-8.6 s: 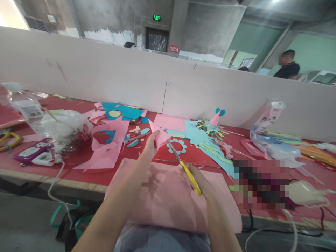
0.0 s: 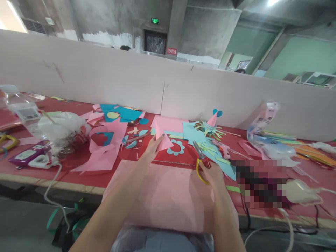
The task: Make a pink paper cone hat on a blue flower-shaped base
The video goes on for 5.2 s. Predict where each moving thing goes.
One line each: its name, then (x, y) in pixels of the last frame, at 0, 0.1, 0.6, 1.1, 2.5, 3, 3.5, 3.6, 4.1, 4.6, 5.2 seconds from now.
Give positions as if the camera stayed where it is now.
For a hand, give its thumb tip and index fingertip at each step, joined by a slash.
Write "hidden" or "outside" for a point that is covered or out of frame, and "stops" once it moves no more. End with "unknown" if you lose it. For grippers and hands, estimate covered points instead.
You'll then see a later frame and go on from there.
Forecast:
pink paper cone: (163, 139) (163, 139) (166, 142) (167, 143) hidden (179, 139) (182, 141) (182, 141) (182, 139) (183, 139) (179, 139)
left hand: (164, 134)/(165, 133) (164, 135)/(165, 133) (166, 137)/(166, 135) (169, 139)/(168, 137) (175, 150)/(178, 146) (172, 150)/(179, 148) (174, 150)/(179, 147) (175, 150)/(179, 147) (177, 151)/(178, 151) (176, 150)/(177, 151) (175, 150)/(173, 148)
right hand: (202, 162)/(204, 163) (204, 162)/(204, 164) (196, 147)/(194, 146) (180, 145)/(176, 143) unknown

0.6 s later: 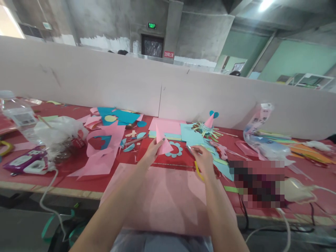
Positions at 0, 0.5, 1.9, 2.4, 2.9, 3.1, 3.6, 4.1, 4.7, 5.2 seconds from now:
pink paper cone: (164, 144) (165, 145) hidden (177, 141) (180, 143) (180, 143) (180, 141) (181, 141) (177, 141) (175, 141)
left hand: (164, 139)/(164, 138) (167, 141)/(166, 139) (173, 152)/(176, 148) (170, 153)/(177, 150) (173, 152)/(177, 149) (174, 153)/(177, 149) (175, 153)/(176, 153) (174, 152)/(176, 153) (173, 152)/(172, 151) (173, 153)/(171, 138)
right hand: (194, 149)/(192, 148) (178, 147)/(174, 145) unknown

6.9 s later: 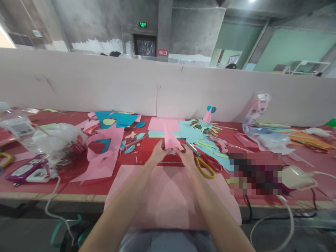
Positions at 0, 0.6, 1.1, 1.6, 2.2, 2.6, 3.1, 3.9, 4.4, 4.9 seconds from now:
pink paper cone: (171, 140) (172, 140) (174, 141) (178, 141) (180, 144) (182, 141) (180, 138) (173, 148) (166, 142) (167, 143)
left hand: (172, 150)/(169, 141) (174, 150)/(171, 143) (176, 154)/(174, 141) (172, 149)/(176, 139) (170, 151)/(176, 144) (177, 153)/(177, 151) (177, 153)/(178, 153) (173, 146)/(172, 140) (163, 138)/(160, 138) (165, 139)/(162, 138)
right hand: (175, 148)/(176, 146) (176, 148)/(178, 146) (178, 145)/(177, 145) (183, 142)/(179, 140) (180, 144)/(179, 142) (182, 144)/(182, 142) (180, 144)/(178, 143) (175, 147)/(173, 143) (179, 144)/(177, 148) (175, 147)/(175, 149)

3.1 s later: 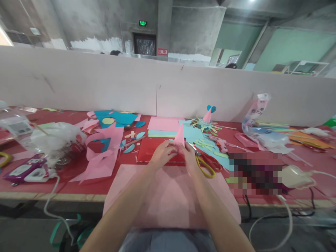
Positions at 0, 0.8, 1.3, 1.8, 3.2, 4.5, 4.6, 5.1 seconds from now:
pink paper cone: (180, 138) (172, 147) (165, 141) (167, 143) (169, 144) stops
left hand: (177, 153)/(177, 152) (173, 145)/(172, 139) (162, 137)/(160, 137) (165, 138)/(161, 137) (168, 140)/(163, 136) stops
right hand: (180, 144)/(178, 143) (175, 147)/(173, 143) (179, 143)/(177, 148) (175, 146)/(174, 149) (175, 146)/(176, 150) stops

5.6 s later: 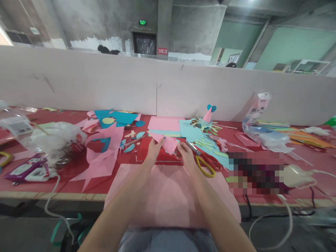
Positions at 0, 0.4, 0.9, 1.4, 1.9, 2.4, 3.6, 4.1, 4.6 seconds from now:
right hand: (178, 144)/(177, 148) (176, 145)/(177, 149) (174, 147)/(179, 152) (177, 143)/(175, 148) (175, 144)/(176, 149) (176, 145)/(175, 149) (176, 146)/(180, 152) (178, 145)/(183, 152) (183, 141)/(180, 146)

